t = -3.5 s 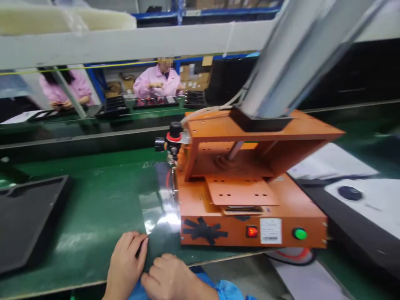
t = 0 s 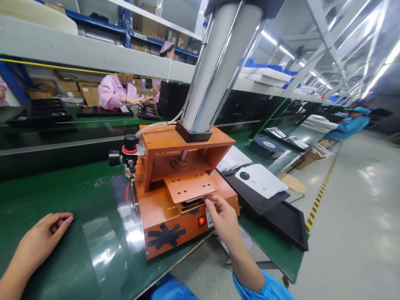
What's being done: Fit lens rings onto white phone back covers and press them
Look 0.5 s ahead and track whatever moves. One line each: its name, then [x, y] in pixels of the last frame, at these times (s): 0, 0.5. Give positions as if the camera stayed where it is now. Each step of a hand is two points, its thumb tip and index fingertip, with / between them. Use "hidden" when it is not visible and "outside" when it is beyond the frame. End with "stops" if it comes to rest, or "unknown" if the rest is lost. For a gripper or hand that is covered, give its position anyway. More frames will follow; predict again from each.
white phone back cover with black lens ring: [193, 203] [201, 191]
right hand: [206, 198]/[205, 203] [212, 188]/[201, 193]

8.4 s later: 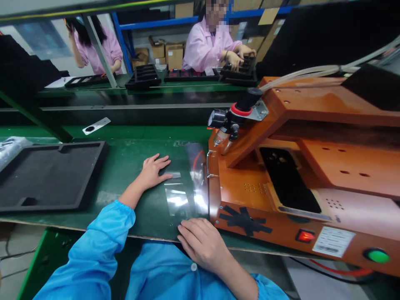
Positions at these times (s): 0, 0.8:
left hand: [170, 176]/[171, 161] [166, 178]/[166, 174]
right hand: [180, 234]/[176, 227] [171, 177]/[166, 173]

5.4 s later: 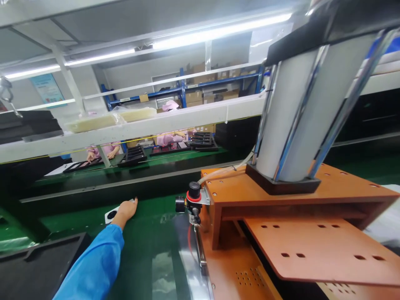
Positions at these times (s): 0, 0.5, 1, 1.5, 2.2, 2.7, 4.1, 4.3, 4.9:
white phone back cover with black lens ring: [116, 213] [120, 202] outside outside outside outside outside outside outside
left hand: [138, 210]/[133, 202] [112, 215]/[117, 208] outside outside outside outside outside outside outside

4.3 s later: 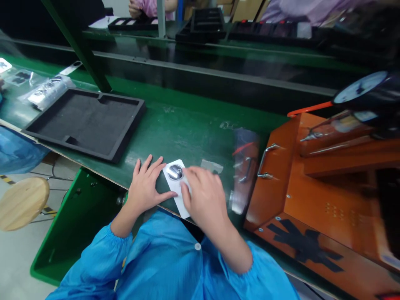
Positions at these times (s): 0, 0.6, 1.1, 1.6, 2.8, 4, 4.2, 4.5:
white phone back cover with black lens ring: [180, 187] [237, 230] hidden outside hidden hidden hidden hidden
left hand: [176, 193]/[165, 165] [155, 173]/[156, 157] [159, 172]/[160, 157] [158, 174]/[163, 156] [192, 196]/[207, 180] [274, 273]/[295, 259] [224, 194]/[224, 195] [208, 142]/[211, 124]
right hand: [183, 183]/[181, 172] [238, 262]/[225, 245] outside outside outside unknown

